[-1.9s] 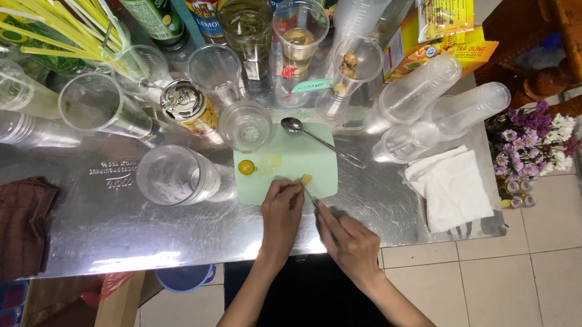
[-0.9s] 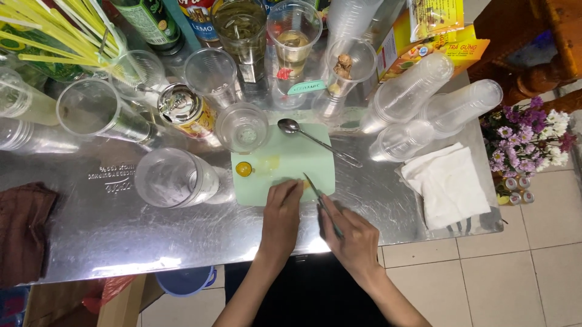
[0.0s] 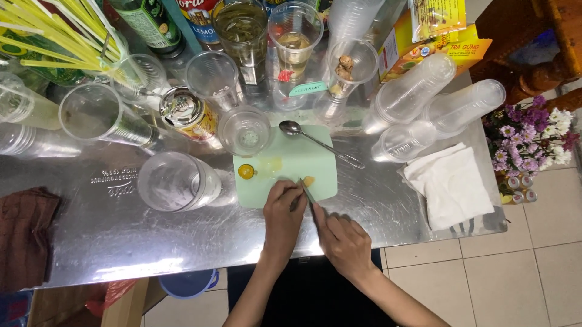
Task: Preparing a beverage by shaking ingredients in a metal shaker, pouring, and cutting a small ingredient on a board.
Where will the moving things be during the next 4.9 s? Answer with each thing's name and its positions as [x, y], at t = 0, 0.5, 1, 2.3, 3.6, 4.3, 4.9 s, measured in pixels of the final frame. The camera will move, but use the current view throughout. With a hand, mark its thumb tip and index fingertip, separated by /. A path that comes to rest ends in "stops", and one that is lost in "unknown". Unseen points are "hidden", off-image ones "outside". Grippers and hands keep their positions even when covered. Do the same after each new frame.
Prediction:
green-handled knife: [315, 204] [315, 203] [315, 198] [335, 193] [315, 208] stops
left hand: [305, 193]/[305, 187] [306, 192]/[305, 191] [306, 192]/[305, 196] [307, 176]/[313, 173] [302, 194]/[299, 188] [301, 197]/[298, 192] [301, 198]/[301, 195]
right hand: [320, 207]/[315, 204] [321, 207]/[316, 206] [321, 200]/[316, 197] [348, 203]/[343, 205] [324, 219]/[317, 209] [326, 215]/[315, 208] [321, 215]/[312, 204]

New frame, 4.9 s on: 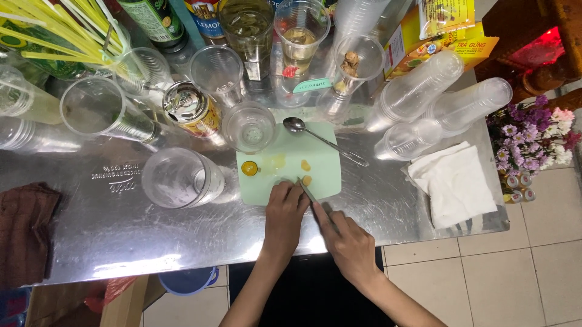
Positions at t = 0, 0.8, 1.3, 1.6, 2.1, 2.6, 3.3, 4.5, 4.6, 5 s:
green-handled knife: [316, 203] [318, 200] [318, 193] [324, 187] [335, 189] [346, 195] [318, 206] [315, 201] [310, 190] [317, 190]
left hand: [305, 195]/[305, 191] [306, 196]/[306, 197] [304, 194]/[302, 195] [302, 192]/[300, 190] [309, 184]/[314, 181] [304, 180]/[303, 165] [301, 193]/[301, 186] [304, 193]/[303, 189] [305, 194]/[303, 187] [299, 196]/[299, 189]
right hand: [325, 212]/[316, 201] [324, 215]/[317, 199] [328, 208]/[320, 192] [335, 200]/[330, 200] [352, 199]/[337, 192] [359, 214]/[350, 202] [325, 214]/[320, 209] [319, 211]/[314, 199] [318, 207]/[314, 193] [324, 201]/[317, 192]

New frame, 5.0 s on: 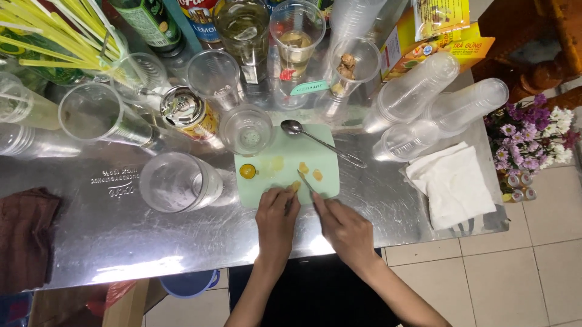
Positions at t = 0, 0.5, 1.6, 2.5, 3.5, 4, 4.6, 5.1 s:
green-handled knife: [314, 193] [329, 201] [349, 196] [337, 204] [332, 200] stops
left hand: [297, 198]/[296, 191] [299, 196]/[305, 188] [315, 181]/[312, 175] [311, 186]/[311, 175] [311, 186]/[313, 165] [312, 184]/[311, 166] [309, 184]/[315, 175] [309, 183]/[315, 171]
right hand: [321, 203]/[314, 194] [340, 208]/[328, 205] [352, 205]/[349, 193] [339, 214]/[339, 196] [337, 214]/[336, 199] [334, 216]/[332, 202] [334, 213]/[333, 198] [337, 214]/[337, 199]

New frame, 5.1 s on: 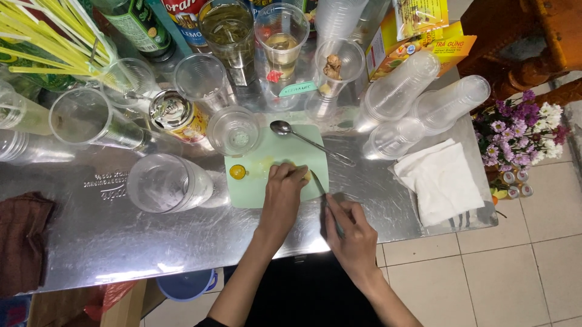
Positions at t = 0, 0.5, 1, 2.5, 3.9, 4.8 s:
left hand: [302, 182]/[308, 170] [304, 179]/[306, 182] [305, 177]/[308, 177] [299, 198]/[308, 183] [294, 204]/[307, 182] [297, 202]/[307, 182]

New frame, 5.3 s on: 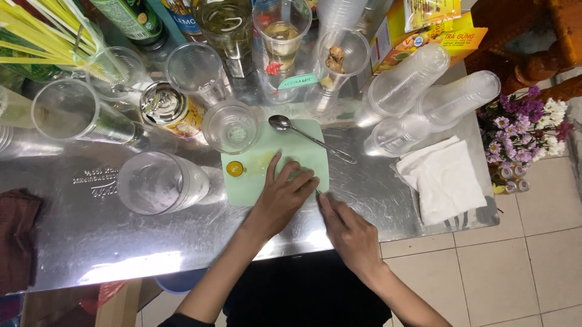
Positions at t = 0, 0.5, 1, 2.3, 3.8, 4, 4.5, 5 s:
green-handled knife: [320, 195] [341, 208] [344, 202] [324, 183] [333, 188] stops
clear shaker cup: [162, 183] [162, 183] [162, 183] [162, 183] [162, 183] [163, 185] [153, 229] [134, 232]
small bunch of ginger slivers: [307, 179] [308, 179] [308, 179] [154, 189] [173, 184] [174, 184] [144, 218] [131, 238]
left hand: [297, 188]/[315, 181] [291, 180]/[311, 180] [302, 175]/[300, 179] [154, 187]/[145, 176] [206, 206]/[121, 172] [206, 195]/[138, 167] [196, 230]/[120, 213] [182, 237]/[103, 220]
right hand: [324, 206]/[322, 194] [350, 223]/[346, 212] [345, 213]/[348, 196] [318, 189]/[318, 171] [346, 148]/[353, 127] [329, 147]/[334, 129] [132, 115]/[126, 71] [120, 77]/[120, 76]

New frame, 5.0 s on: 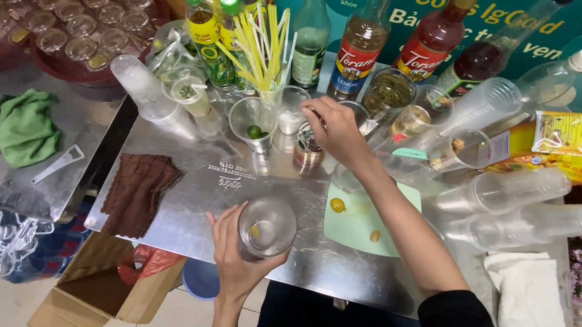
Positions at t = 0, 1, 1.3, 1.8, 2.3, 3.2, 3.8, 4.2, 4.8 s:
clear shaker cup: [266, 228] [275, 166] [284, 163] [287, 181] [280, 185] [283, 167] [287, 209] [306, 237] [354, 254]
small long-handled metal spoon: [317, 118] [339, 112] [351, 149] [327, 111] [315, 116] [353, 152] [326, 127] [310, 112] [310, 112]
small bunch of ginger slivers: [255, 232] hidden hidden hidden hidden hidden hidden [294, 219] [341, 235]
left hand: [288, 247]/[244, 208] [300, 192]/[255, 155] [305, 192]/[262, 151] [303, 206]/[267, 163] [300, 207]/[261, 165] [302, 191]/[261, 153] [306, 217]/[266, 183] [325, 249]/[288, 210] [364, 265]/[338, 223]
right hand: [305, 110]/[300, 109] [376, 112]/[366, 109] [386, 142]/[377, 140] [351, 109]/[345, 107] [332, 110]/[324, 110] [397, 152]/[384, 150] [347, 135]/[361, 106] [444, 193]/[448, 185] [437, 238]/[441, 227]

